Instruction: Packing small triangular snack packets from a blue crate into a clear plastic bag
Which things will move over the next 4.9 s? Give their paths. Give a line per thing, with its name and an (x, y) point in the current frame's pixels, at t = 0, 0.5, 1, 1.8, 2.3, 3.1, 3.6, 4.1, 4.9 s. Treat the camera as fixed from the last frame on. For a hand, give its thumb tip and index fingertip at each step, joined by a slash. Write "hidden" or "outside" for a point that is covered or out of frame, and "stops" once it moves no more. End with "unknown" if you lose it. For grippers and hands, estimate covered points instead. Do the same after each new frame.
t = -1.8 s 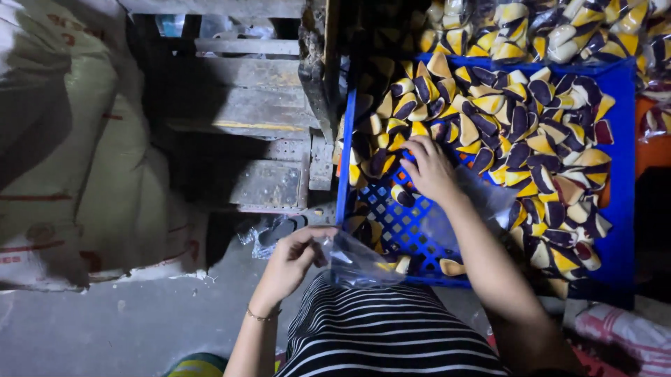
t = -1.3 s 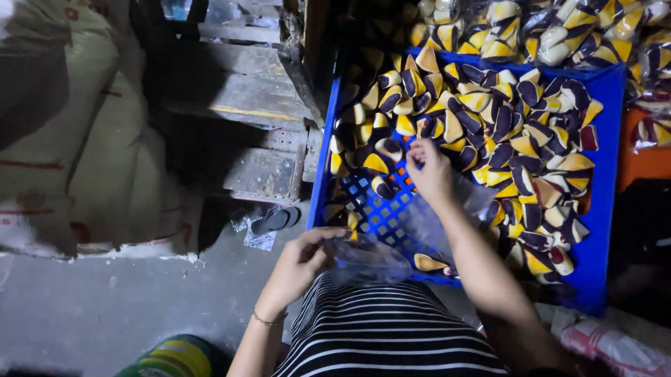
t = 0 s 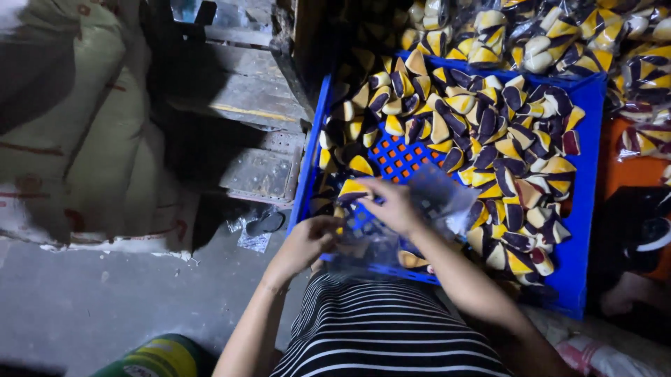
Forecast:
clear plastic bag: (362, 249) (341, 195) (344, 192) (354, 253) (366, 258) (378, 217) (323, 229) (265, 201) (302, 223)
purple and cream triangular snack: (353, 190) (388, 182) (372, 204) (342, 243) (355, 253) hidden hidden hidden hidden
yellow and purple triangular snack: hidden hidden hidden (397, 192) (394, 193) (347, 228) (313, 254) (255, 226) (297, 258)
left hand: (334, 233)/(346, 218) (325, 185)/(333, 176) (345, 214)/(359, 186) (320, 254)/(353, 231) (332, 273)/(350, 237) (390, 234)/(385, 201) (332, 232)/(333, 222) (257, 195)/(259, 200) (288, 220)/(290, 216)
right hand: (358, 202)/(351, 192) (383, 196)/(385, 191) (359, 198)/(354, 196) (392, 190)/(402, 179) (389, 202)/(391, 188) (374, 232)/(371, 222) (326, 252)/(324, 241) (353, 189)/(358, 182) (368, 189)/(361, 180)

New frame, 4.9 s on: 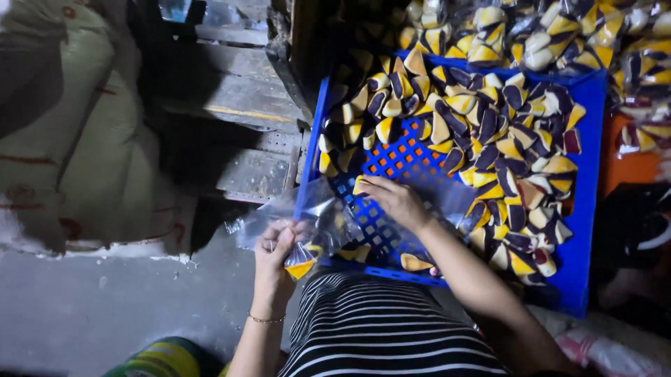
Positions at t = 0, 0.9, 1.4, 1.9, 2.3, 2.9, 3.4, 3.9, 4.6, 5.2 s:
clear plastic bag: (304, 230) (300, 235) (286, 210) (315, 194) (371, 201) (419, 226) (443, 232) (501, 220) (624, 207) hidden
clear plastic bag: hidden hidden hidden hidden hidden hidden hidden hidden (437, 215) (415, 226)
yellow and purple triangular snack: (300, 266) (298, 279) (272, 247) (297, 228) (376, 235) (418, 262) (444, 271) (507, 246) hidden hidden
bunch of yellow and purple triangular snacks: (363, 185) (266, 238) (254, 201) (284, 180) (361, 190) (408, 213) (423, 224) (471, 211) hidden hidden
bunch of cream and purple triangular snacks: hidden (371, 164) (387, 136) (397, 168) (409, 223) (463, 249) (470, 245) hidden hidden hidden
left hand: (290, 228)/(292, 223) (287, 250)/(287, 226) (278, 217)/(276, 192) (311, 198)/(308, 174) (384, 205)/(373, 187) (422, 230)/(418, 216) (450, 230)/(435, 213) (471, 230)/(450, 189) (417, 182)/(429, 170) (408, 216)/(407, 210)
right hand: (370, 193)/(363, 184) (368, 170)/(365, 152) (382, 151)/(381, 134) (384, 175)/(400, 156) (386, 216)/(393, 203) (484, 272)/(464, 225) (452, 260)/(455, 240) (547, 209)/(566, 210) (605, 205)/(617, 191) (419, 213)/(417, 204)

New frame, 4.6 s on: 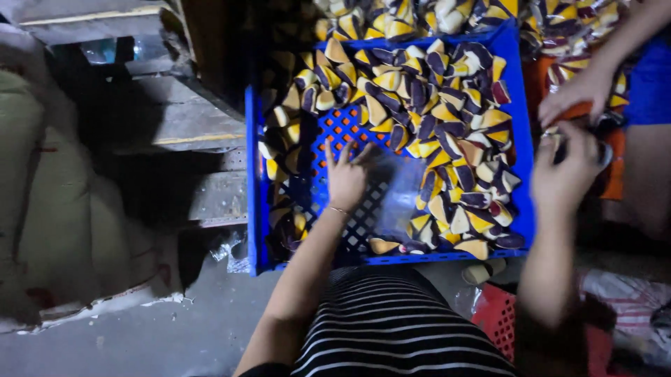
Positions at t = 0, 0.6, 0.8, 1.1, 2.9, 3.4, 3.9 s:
clear plastic bag: (396, 194) (373, 209) (346, 231) (253, 232) (360, 206) (312, 212) (255, 212)
yellow and purple triangular snack: hidden hidden hidden hidden (355, 232) (295, 246) (241, 243)
left hand: (369, 167)/(378, 152) (362, 203)/(360, 197) (320, 226)/(321, 223) (216, 228)/(223, 221) (348, 203)/(330, 188) (299, 222)/(300, 217) (234, 218)/(236, 209)
right hand: (540, 144)/(545, 127) (370, 197)/(366, 189) (342, 187)/(339, 186) (270, 192)/(253, 160) (366, 242)/(358, 226) (349, 176)/(348, 162) (331, 144)/(346, 140)

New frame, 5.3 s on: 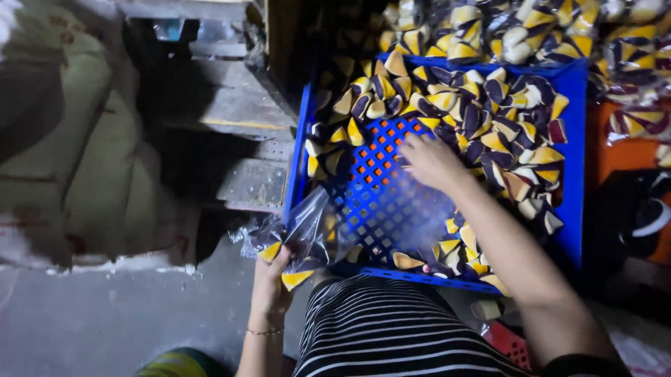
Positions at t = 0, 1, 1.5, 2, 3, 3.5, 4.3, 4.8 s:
clear plastic bag: (299, 239) (266, 226) (324, 204) (407, 198) (638, 205) hidden hidden hidden
clear plastic bag: hidden hidden hidden hidden (413, 235) (295, 240) (288, 238) (316, 234)
yellow and purple triangular snack: (297, 276) (279, 266) (329, 237) (392, 238) hidden hidden hidden hidden
bunch of yellow and purple triangular snacks: (269, 246) (252, 234) (314, 200) (372, 200) hidden hidden hidden hidden
yellow and purple triangular snack: hidden (352, 182) (342, 212) hidden hidden hidden hidden hidden
left hand: (291, 252)/(296, 233) (271, 235)/(279, 218) (334, 210)/(330, 198) (395, 206)/(393, 196) (417, 235)/(410, 231) (273, 240)/(278, 229) (271, 225)/(292, 213) (297, 233)/(309, 206)
right hand: (409, 164)/(397, 154) (350, 197)/(350, 179) (352, 212)/(365, 185) (424, 216)/(450, 207) (419, 226)/(417, 219) (336, 198)/(329, 192) (361, 139)/(341, 132) (346, 167)/(336, 152)

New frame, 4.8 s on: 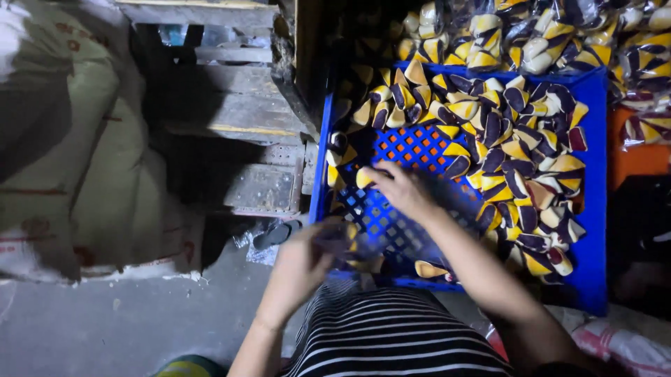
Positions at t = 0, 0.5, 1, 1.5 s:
clear plastic bag: (351, 249) (410, 230) (419, 258) (309, 244)
yellow and purple triangular snack: (367, 177) (383, 222) (403, 279) (295, 274)
left hand: (333, 249)/(343, 221) (434, 228)/(427, 222) (408, 242)/(408, 242) (286, 245)/(286, 246)
right hand: (372, 177)/(363, 163) (413, 237)/(404, 224) (418, 285)/(411, 272) (363, 171)/(356, 155)

